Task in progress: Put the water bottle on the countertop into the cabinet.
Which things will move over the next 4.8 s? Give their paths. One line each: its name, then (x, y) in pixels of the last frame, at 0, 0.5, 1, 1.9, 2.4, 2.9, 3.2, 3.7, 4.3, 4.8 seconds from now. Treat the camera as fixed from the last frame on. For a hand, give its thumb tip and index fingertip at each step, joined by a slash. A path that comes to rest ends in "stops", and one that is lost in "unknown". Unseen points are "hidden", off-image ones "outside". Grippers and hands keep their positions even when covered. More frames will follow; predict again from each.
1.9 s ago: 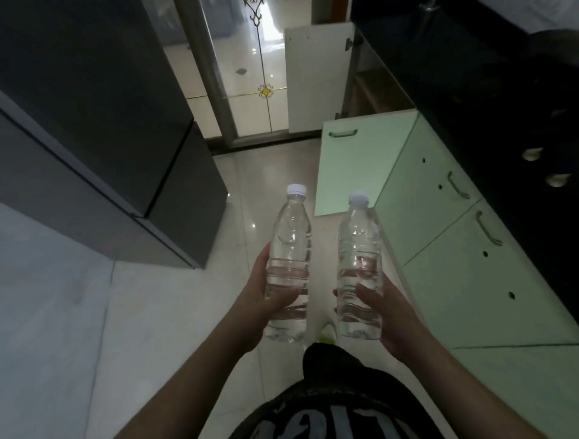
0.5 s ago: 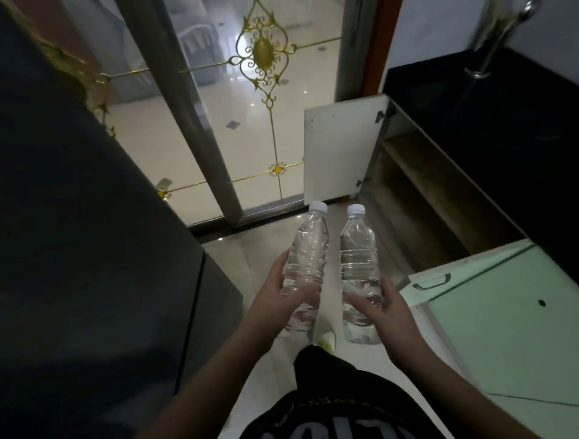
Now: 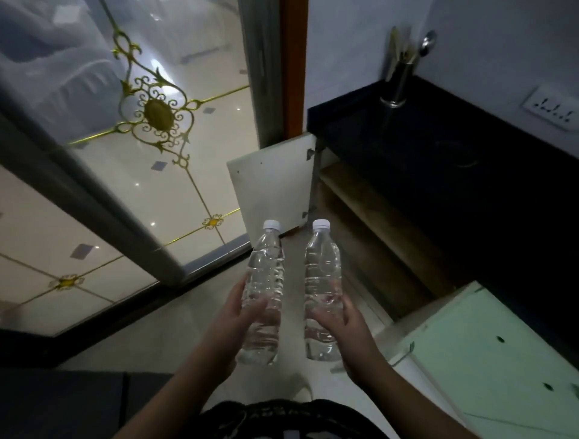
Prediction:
clear plastic water bottle: (263, 292) (285, 225) (304, 199) (344, 209) (371, 212) (377, 211) (372, 212) (373, 211) (377, 207) (383, 203)
clear plastic water bottle: (323, 291) (327, 246) (330, 233) (363, 233) (387, 227) (392, 225) (384, 224) (385, 224) (385, 216) (388, 211)
left hand: (271, 299)/(260, 272) (284, 237)/(288, 212) (300, 207)/(308, 200) (341, 220)/(348, 207) (366, 222)/(368, 210) (373, 222)/(379, 207) (369, 222)/(377, 215) (360, 229)/(368, 218) (360, 219)/(373, 214) (366, 223)/(374, 213)
right hand: (311, 311)/(323, 284) (314, 252)/(327, 247) (315, 236)/(326, 232) (354, 231)/(364, 233) (374, 231)/(393, 232) (381, 231)/(399, 227) (374, 228)/(391, 222) (369, 236)/(385, 227) (376, 231)/(381, 215) (376, 222)/(384, 211)

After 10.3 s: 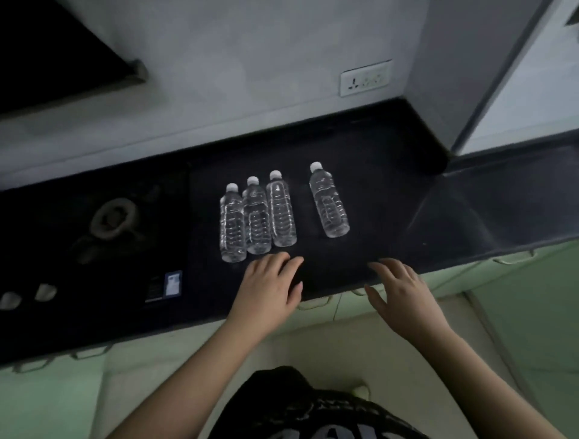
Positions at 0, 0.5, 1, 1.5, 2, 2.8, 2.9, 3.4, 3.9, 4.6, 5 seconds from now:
clear plastic water bottle: (256, 217) (256, 217) (257, 211) (260, 235) (268, 271) (281, 324) (287, 343) outside outside outside outside
clear plastic water bottle: (329, 201) (329, 201) (325, 197) (331, 216) (354, 248) (379, 288) (382, 298) outside outside outside outside
left hand: (299, 283)/(297, 258) (268, 240)/(264, 221) (272, 205)/(262, 192) (276, 228)/(264, 213) (288, 276)/(272, 248) (301, 339)/(280, 296) (306, 353)/(275, 309) outside outside outside outside
right hand: (366, 287)/(370, 262) (324, 225)/(326, 209) (316, 209)/(320, 183) (325, 229)/(325, 200) (352, 275)/(349, 235) (377, 307)/(368, 263) (375, 313)/(369, 269) outside/(292, 428) outside outside outside

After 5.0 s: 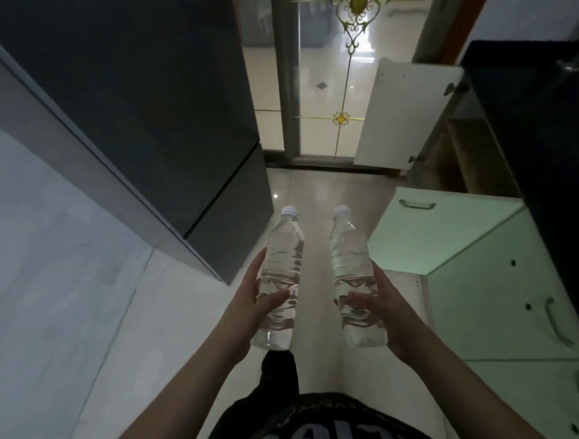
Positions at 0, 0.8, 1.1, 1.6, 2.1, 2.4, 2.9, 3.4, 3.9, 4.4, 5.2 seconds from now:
clear plastic water bottle: (280, 279) (296, 113) (330, 73) (368, 48) (405, 44) (432, 60) (451, 89) (457, 119) (467, 140) (475, 141) (492, 140)
clear plastic water bottle: (355, 277) (336, 119) (367, 83) (392, 59) (420, 53) (445, 70) (457, 106) (460, 139) (471, 174) (476, 179) (483, 180)
left hand: (290, 293)/(272, 250) (301, 129)/(295, 116) (333, 87)/(326, 82) (368, 61)/(370, 52) (397, 61)/(413, 55) (421, 77)/(436, 75) (438, 106)/(448, 105) (447, 125)/(457, 130) (453, 147)/(474, 140) (462, 149)/(480, 138) (483, 145)/(495, 138)
right hand: (345, 295)/(349, 259) (329, 132)/(343, 124) (358, 97)/(370, 91) (381, 70)/(398, 68) (409, 61)/(432, 67) (430, 82)/(456, 86) (441, 112)/(461, 124) (450, 140)/(467, 154) (457, 176)/(483, 177) (460, 181)/(486, 180) (467, 182)/(490, 183)

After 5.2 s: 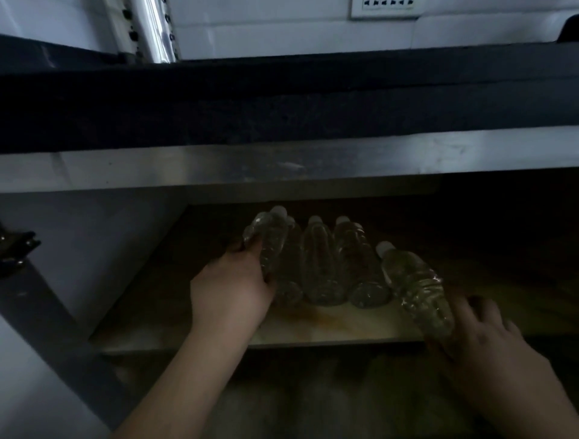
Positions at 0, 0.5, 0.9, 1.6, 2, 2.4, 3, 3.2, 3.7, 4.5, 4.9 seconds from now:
clear plastic water bottle: (417, 291) (414, 285) (408, 276) (397, 264) (400, 256) hidden hidden hidden hidden hidden hidden
left hand: (280, 264)/(267, 233) (287, 284)/(279, 237) (287, 312)/(269, 256) (294, 321)/(277, 271) (302, 341)/(288, 295) outside/(313, 388) unknown
right hand: (413, 334)/(443, 276) (399, 340)/(415, 291) (394, 334)/(414, 293) (383, 342)/(404, 281) (382, 352)/(391, 320) outside unknown

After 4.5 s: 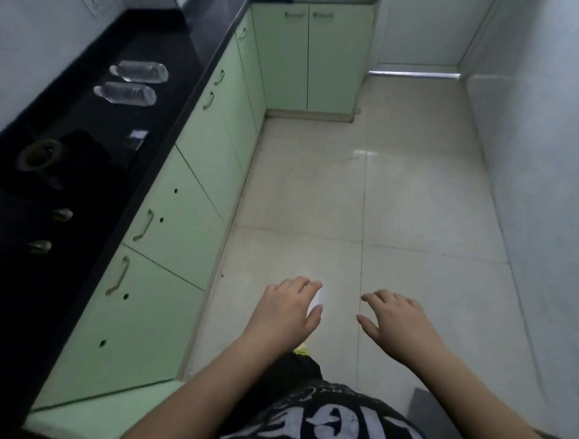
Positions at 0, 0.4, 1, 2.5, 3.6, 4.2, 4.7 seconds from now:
clear plastic water bottle: (127, 93) (127, 93) (127, 93) (118, 87) (165, 99) (215, 82) (284, 84)
clear plastic water bottle: (140, 72) (140, 72) (140, 72) (137, 75) (182, 82) (225, 81) (268, 66)
left hand: (320, 304)/(321, 280) (328, 174)/(326, 172) (301, 110)/(295, 110) (137, 89)/(107, 86) (182, 108)/(152, 99) (221, 79)/(197, 88) (288, 72)/(283, 88)
right hand: (358, 312)/(361, 293) (376, 217)/(382, 208) (340, 104)/(339, 101) (137, 78)/(123, 66) (195, 86)/(172, 68) (230, 74)/(223, 81) (278, 51)/(266, 64)

